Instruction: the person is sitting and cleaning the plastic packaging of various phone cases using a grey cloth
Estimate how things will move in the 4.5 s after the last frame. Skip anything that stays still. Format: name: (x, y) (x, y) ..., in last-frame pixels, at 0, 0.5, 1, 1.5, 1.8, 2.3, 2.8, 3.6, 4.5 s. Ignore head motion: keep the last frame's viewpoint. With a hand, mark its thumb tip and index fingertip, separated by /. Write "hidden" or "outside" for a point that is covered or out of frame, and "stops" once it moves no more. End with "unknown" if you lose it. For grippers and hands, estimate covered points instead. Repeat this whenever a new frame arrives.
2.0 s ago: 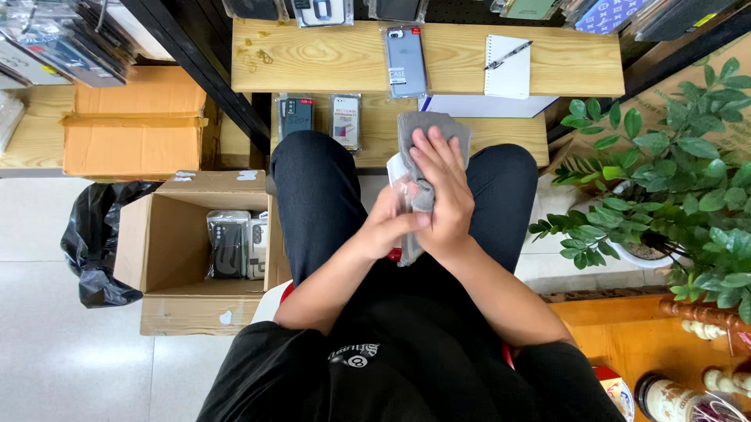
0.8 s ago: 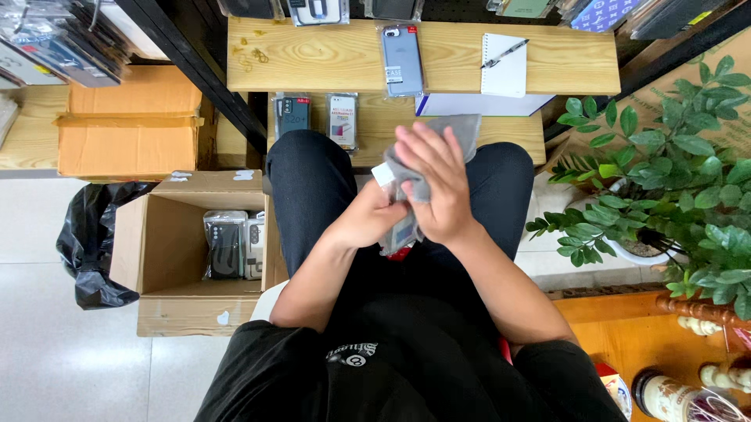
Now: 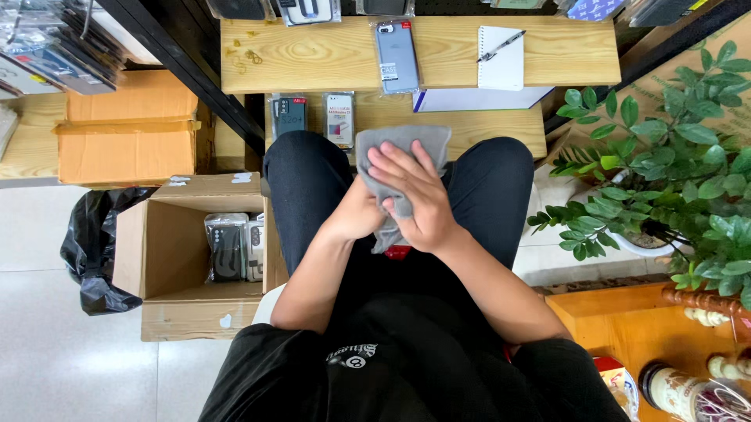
grey cloth: (401, 164) (443, 185) (431, 176) (380, 206) (411, 162) (470, 122) (389, 206) (391, 197) (393, 175)
clear phone case in plastic packet: (388, 229) (396, 188) (395, 158) (374, 143) (402, 161) (409, 178) (362, 150) (387, 146) (411, 156)
left hand: (405, 191)/(423, 156) (393, 185)/(385, 118) (386, 158)/(396, 138) (337, 149)/(392, 141) (364, 159)/(402, 145) (383, 174)/(397, 130) (325, 147)/(363, 130) (346, 156)/(375, 121) (402, 188)/(409, 165)
right hand: (380, 203)/(368, 169) (452, 147)/(436, 165) (450, 153)/(428, 160) (357, 260)/(342, 220) (374, 210)/(372, 155) (499, 129)/(478, 114) (387, 230)/(386, 186) (366, 244)/(362, 203) (363, 233)/(355, 190)

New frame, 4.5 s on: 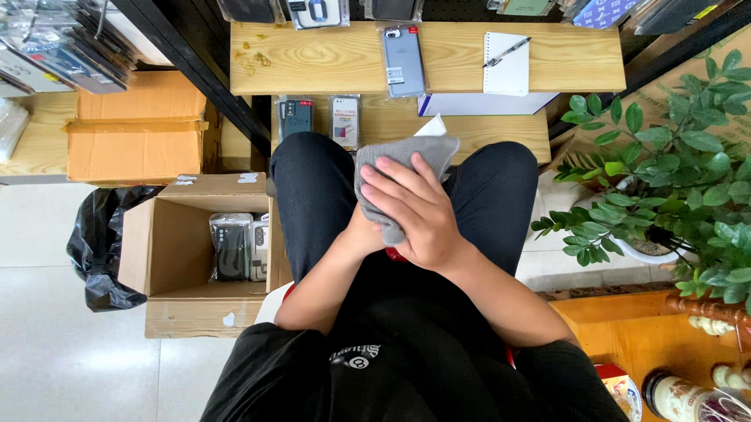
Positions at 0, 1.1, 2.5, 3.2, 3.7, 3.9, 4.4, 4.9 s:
grey cloth: (399, 176) (405, 193) (454, 186) (438, 148) (393, 209) (388, 227) (426, 205) (411, 217)
clear phone case in plastic packet: (417, 158) (419, 164) (398, 168) (402, 188) (391, 156) (370, 153) (384, 164) (405, 167)
left hand: (407, 190)/(414, 166) (414, 198)/(426, 152) (396, 161)/(355, 112) (392, 175)/(424, 159) (368, 166)/(388, 150) (356, 155)/(375, 123) (346, 169)/(397, 138) (396, 195)/(405, 138)
right hand: (368, 232)/(361, 190) (392, 244)/(379, 203) (480, 151)/(465, 173) (408, 192)/(402, 137) (368, 247)/(362, 213) (374, 258)/(367, 235) (421, 197)/(416, 192) (411, 201)/(403, 203)

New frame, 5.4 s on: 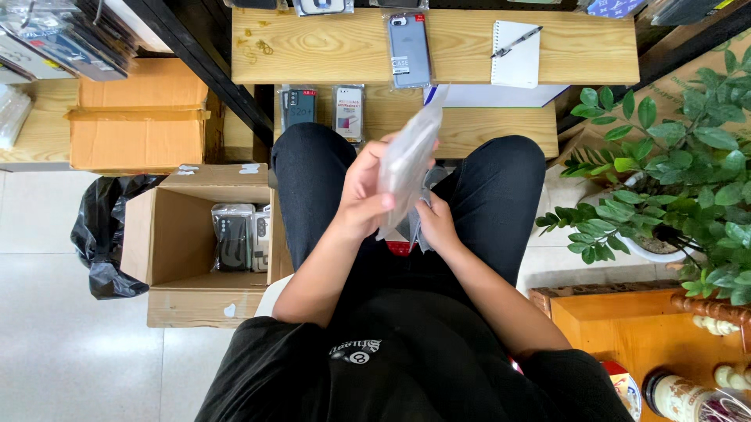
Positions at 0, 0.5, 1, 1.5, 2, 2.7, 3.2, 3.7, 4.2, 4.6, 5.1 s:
grey cloth: (422, 205) (427, 200) (410, 224) (402, 218) (413, 215) (422, 113) (415, 116) (408, 129) (423, 109) (425, 84) (423, 106)
clear phone case in plastic packet: (407, 164) (394, 174) (405, 155) (412, 140) (409, 133) (418, 41) (408, 50) (410, 37) stops
left hand: (396, 203)/(412, 150) (366, 156)/(392, 148) (382, 130)/(403, 133) (387, 143)/(398, 136) (392, 134)/(400, 128) (391, 135)/(395, 125) (399, 143)/(401, 133) (398, 119)/(397, 119) (400, 82)/(401, 75) (406, 61)/(408, 54) (387, 81)/(392, 86)
right hand: (417, 199)/(409, 199) (419, 196)/(411, 195) (412, 192)/(410, 176) (413, 194)/(410, 186) (423, 184)/(413, 186) (422, 71)/(420, 80) (419, 72)/(435, 72) (423, 106)/(417, 83) (461, 80)/(452, 86) (437, 103)/(445, 85) (437, 84)/(439, 82)

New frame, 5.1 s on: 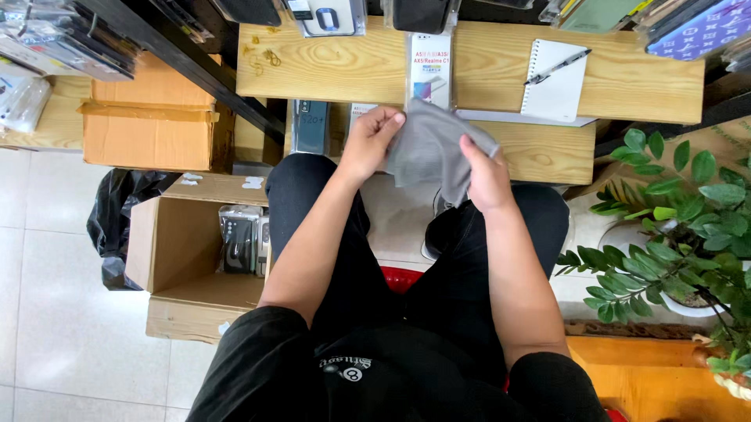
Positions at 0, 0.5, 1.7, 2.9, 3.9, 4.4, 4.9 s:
grey cloth: (437, 150) (472, 129) (507, 141) (473, 162) (422, 214) (394, 285) (429, 252)
clear phone case in plastic packet: (359, 114) (362, 117) (432, 177) (408, 172) (408, 209) (379, 216) (409, 252)
left hand: (399, 118)/(405, 124) (374, 133)/(357, 120) (432, 210)/(408, 167) (403, 193)/(423, 143) (389, 215)/(424, 209) (358, 209)/(398, 175) (399, 243)/(419, 197)
right hand: (454, 131)/(458, 124) (500, 103)/(501, 107) (542, 106)/(536, 120) (473, 148)/(472, 157) (389, 245)/(393, 207) (379, 305)/(373, 277) (406, 276)/(411, 237)

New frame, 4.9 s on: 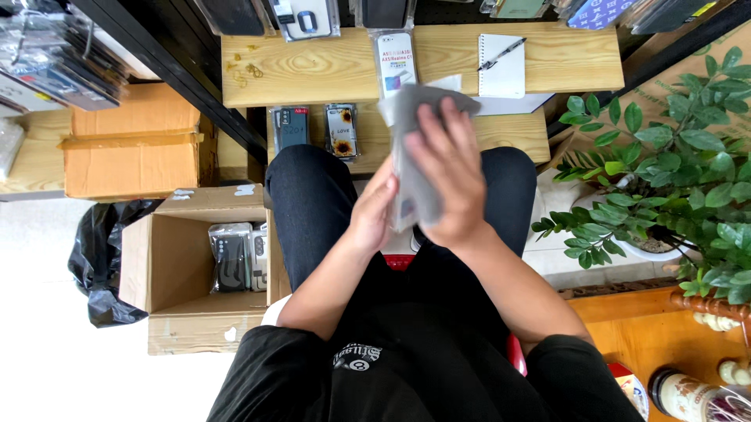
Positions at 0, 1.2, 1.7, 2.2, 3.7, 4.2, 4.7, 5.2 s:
grey cloth: (422, 147) (393, 213) (392, 174) (424, 158) (422, 199) (414, 199) (459, 158) (440, 178)
clear phone case in plastic packet: (405, 164) (347, 138) (403, 152) (388, 174) (366, 161) (351, 158) (367, 141) (364, 143)
left hand: (393, 179)/(404, 140) (324, 132)/(331, 98) (390, 169)/(397, 154) (404, 187)/(409, 189) (354, 142)/(358, 132) (331, 144)/(330, 135) (380, 150)/(364, 126) (380, 151)/(368, 131)
right hand: (406, 173)/(406, 136) (393, 227)/(377, 213) (380, 217)/(372, 175) (409, 178)/(409, 143) (417, 192)/(420, 162) (406, 193)/(410, 166) (459, 144)/(467, 122) (440, 163)/(458, 126)

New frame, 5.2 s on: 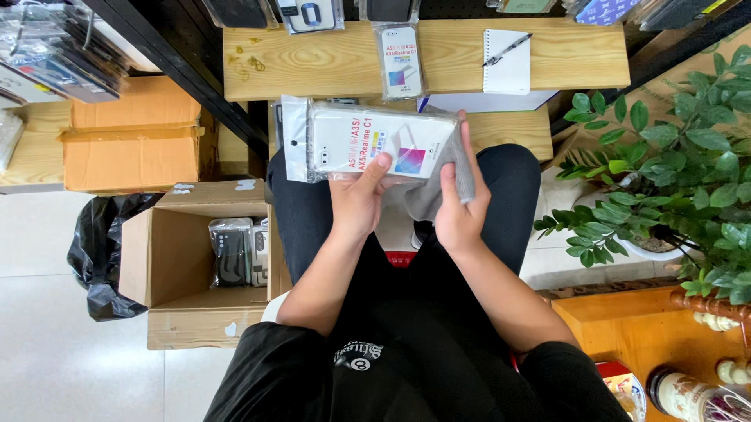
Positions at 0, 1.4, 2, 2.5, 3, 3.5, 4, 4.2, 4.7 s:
grey cloth: (446, 178) (419, 171) (393, 207) (418, 161) (460, 150) (446, 169) (420, 170) (433, 159) (457, 198)
clear phone case in plastic packet: (370, 142) (401, 176) (380, 151) (404, 184) (414, 183) (413, 195) (396, 240) (403, 223) (407, 174)
left hand: (386, 151)/(374, 130) (361, 167)/(400, 146) (348, 137)/(352, 102) (373, 162)/(395, 134) (412, 198)/(412, 131) (411, 213)/(426, 159) (415, 197)/(428, 156) (416, 202)/(432, 168) (400, 161)/(342, 111)
right hand: (446, 163)/(465, 126) (380, 215)/(371, 173) (384, 243)/(376, 200) (390, 194)/(389, 151) (477, 146)/(471, 111) (443, 161)/(433, 125) (382, 212)/(372, 170) (403, 187)/(396, 147) (464, 163)/(461, 155)

